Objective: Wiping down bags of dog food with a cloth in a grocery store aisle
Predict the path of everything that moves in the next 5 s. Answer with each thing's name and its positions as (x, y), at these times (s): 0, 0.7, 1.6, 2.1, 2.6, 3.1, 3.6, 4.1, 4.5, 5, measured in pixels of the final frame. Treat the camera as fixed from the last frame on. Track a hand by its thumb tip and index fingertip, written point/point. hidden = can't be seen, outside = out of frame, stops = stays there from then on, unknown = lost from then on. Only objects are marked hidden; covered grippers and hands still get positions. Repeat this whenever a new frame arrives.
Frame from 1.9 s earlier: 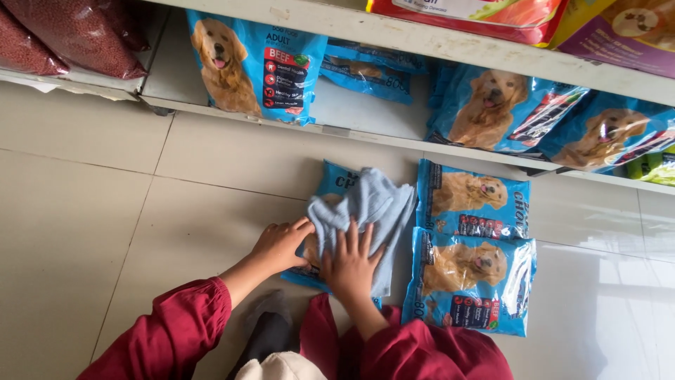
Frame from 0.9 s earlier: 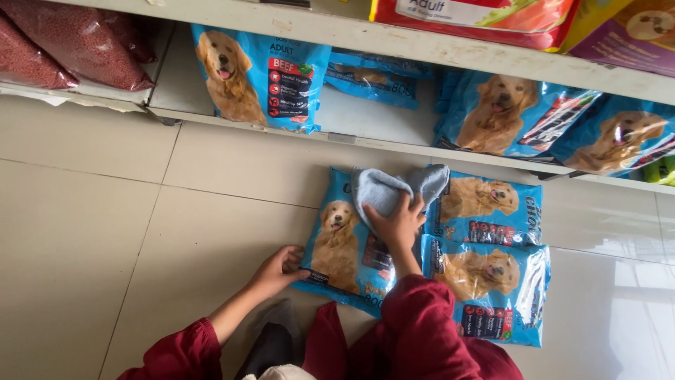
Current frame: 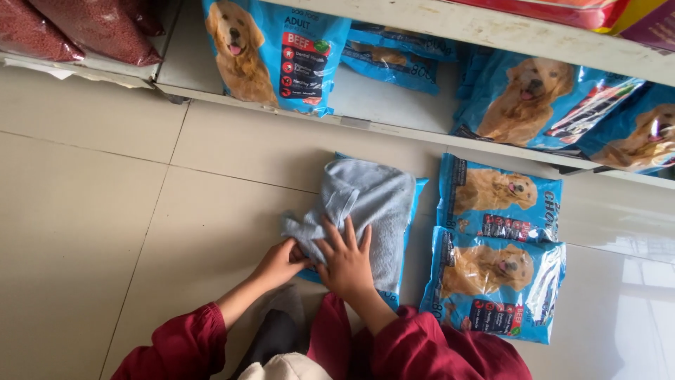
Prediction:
light blue cleaning cloth: (359, 216) (377, 232) (379, 237) (386, 236) (394, 223) (382, 186) (369, 168) (385, 165) (405, 176) (387, 244)
blue Dog Choize dog food bag: (361, 230) (353, 223) (361, 222) (360, 228) (361, 223) (357, 221) stops
left hand: (314, 264)/(302, 255) (308, 264)/(307, 244) (302, 264)/(301, 252) (301, 265)/(298, 248) (313, 280)/(302, 245) stops
right hand: (321, 264)/(319, 242) (353, 292)/(365, 241) (344, 288)/(359, 256) (339, 293)/(361, 261) (345, 244)/(361, 226) (335, 187)/(379, 176) (320, 176)/(337, 147) (357, 160)/(362, 151) (385, 180)/(408, 174) (374, 262)/(394, 245)

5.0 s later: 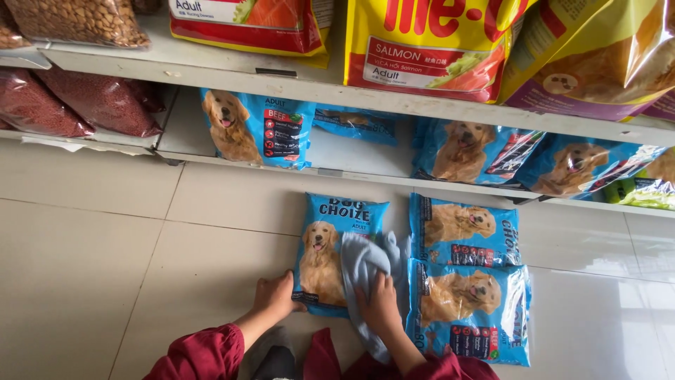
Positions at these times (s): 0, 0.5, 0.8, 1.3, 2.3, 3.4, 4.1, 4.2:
light blue cleaning cloth: (369, 274) (371, 293) (374, 304) (383, 267) (369, 212) (340, 215) (381, 211) (384, 212)
left hand: (303, 309)/(290, 286) (305, 308)/(289, 288) (304, 310)/(290, 294) (306, 307)/(289, 307) stops
right hand: (359, 292)/(376, 275) (371, 309)/(385, 288) (367, 305)/(381, 322) (361, 288)/(368, 275) (335, 206)/(346, 200) (290, 221)/(303, 210) (361, 207)/(368, 205) (363, 213)/(372, 207)

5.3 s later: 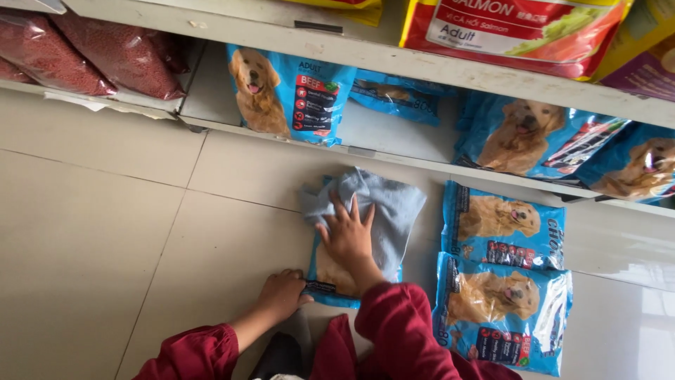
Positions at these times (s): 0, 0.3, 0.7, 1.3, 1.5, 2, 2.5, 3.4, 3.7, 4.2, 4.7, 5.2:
light blue cleaning cloth: (369, 213) (364, 202) (342, 232) (342, 243) (351, 249) (399, 239) (394, 271) (386, 262) (382, 263) (382, 265) (387, 271) (435, 277)
blue Dog Choize dog food bag: (359, 245) (359, 242) (354, 244) (365, 243) (365, 240) (361, 240) (361, 238) (359, 238) (360, 239) (358, 238) (359, 234) (388, 235)
left hand: (309, 299)/(300, 290) (309, 298)/(298, 292) (310, 295)/(299, 290) (304, 292)/(290, 294) (305, 291)/(295, 289) (313, 296)/(292, 294) (310, 294)/(285, 294) (309, 293)/(288, 293) (308, 293)/(288, 292) (307, 293)/(287, 292) (313, 295)/(295, 293) (374, 322)/(369, 265)
right hand: (317, 225)/(326, 218) (309, 212)/(322, 202) (301, 274)/(312, 261) (297, 294)/(309, 285) (329, 306)/(332, 296) (374, 279)/(377, 264) (340, 307)/(362, 275) (350, 298)/(338, 293) (344, 296)/(372, 245) (388, 293)/(405, 263) (392, 300)/(405, 268) (441, 287)/(446, 275)

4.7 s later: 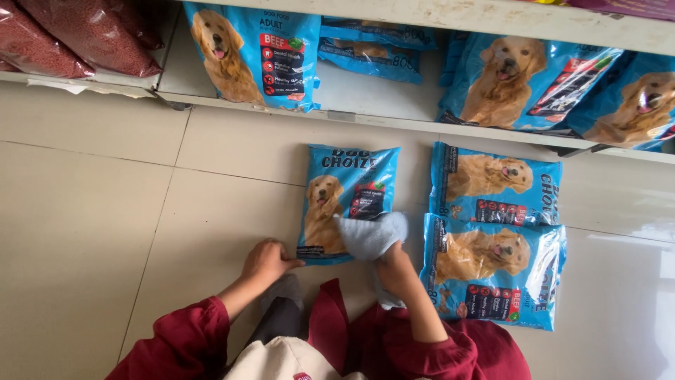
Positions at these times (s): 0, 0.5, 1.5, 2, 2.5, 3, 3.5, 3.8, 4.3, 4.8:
light blue cleaning cloth: (376, 239) (425, 243) (406, 189) (323, 212) (368, 155) (385, 204) (344, 201) (372, 165) (355, 149) (292, 179)
blue Dog Choize dog food bag: (346, 204) (370, 200) (373, 198) (339, 191) (335, 192) (345, 205) (334, 201) (335, 203) (338, 207) (342, 195)
left hand: (302, 265)/(284, 263) (357, 286)/(353, 231) (342, 281)/(346, 242) (304, 261)/(296, 223) (302, 270)/(309, 217) (319, 274)/(305, 224) (315, 268)/(300, 214) (312, 268)/(303, 208) (299, 277)/(307, 213) (266, 205)/(257, 193)
right hand: (381, 267)/(394, 235) (431, 252)/(436, 240) (377, 227)/(414, 200) (316, 261)/(322, 237) (353, 185)/(365, 165) (357, 236)/(380, 217) (322, 235)/(342, 223) (346, 183)/(373, 174) (359, 173)/(357, 151) (279, 208)/(280, 185)

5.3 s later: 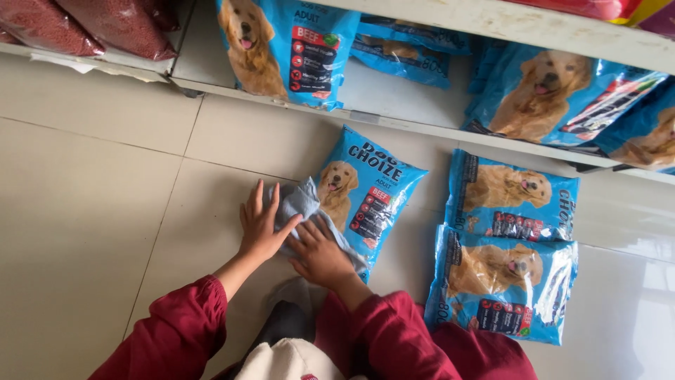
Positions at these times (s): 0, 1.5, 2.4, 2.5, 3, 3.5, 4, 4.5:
light blue cleaning cloth: (311, 220) (344, 230) (370, 231) (380, 235) (354, 284) (334, 280) (358, 266) (351, 264)
blue Dog Choize dog food bag: (356, 201) (357, 196) (372, 199) (381, 198) (348, 224) (342, 234) (340, 226) (349, 226)
left hand: (301, 218)/(278, 184) (301, 261)/(313, 231) (333, 267)/(319, 227) (344, 277)/(332, 233) (303, 235)/(327, 243) (276, 235)/(318, 255) (335, 267)/(303, 221) (338, 256)/(318, 216)
right hand: (289, 262)/(287, 237) (355, 266)/(372, 252) (388, 246)/(388, 261) (395, 251)/(395, 270) (324, 311)/(324, 305) (349, 275)/(345, 278) (338, 262)/(358, 222) (350, 254)/(362, 224)

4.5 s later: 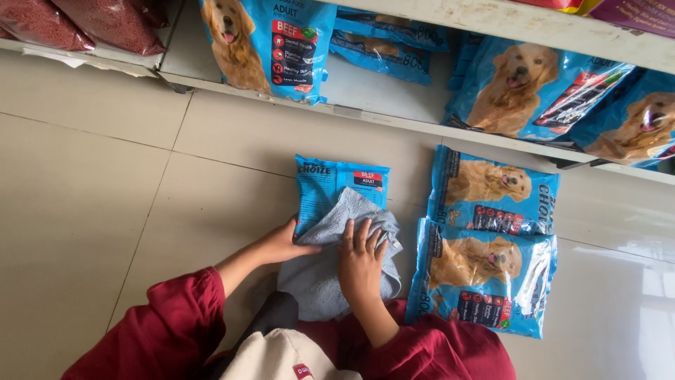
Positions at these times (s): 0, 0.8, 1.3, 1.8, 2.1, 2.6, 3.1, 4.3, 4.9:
light blue cleaning cloth: (341, 256) (352, 240) (363, 213) (360, 199) (362, 198) (377, 210) (376, 208) (357, 218) (354, 240)
blue Dog Choize dog food bag: (340, 222) (342, 224) (338, 224) (338, 224) (339, 223) (347, 225) (350, 224) (354, 223) (349, 209)
left hand: (328, 249)/(309, 212) (326, 280)/(333, 226) (321, 279)/(326, 219) (320, 276)/(326, 221) (319, 275)/(325, 221) (314, 270)/(331, 216) (314, 270)/(335, 213) (308, 272)/(320, 227) (307, 268)/(304, 228)
right hand: (340, 248)/(351, 218) (345, 234)/(359, 196) (342, 185)/(387, 164) (345, 182)/(339, 171) (351, 173)/(357, 164) (377, 183)/(389, 173) (363, 192)/(364, 166) (328, 221)/(330, 191) (332, 260)/(341, 224)

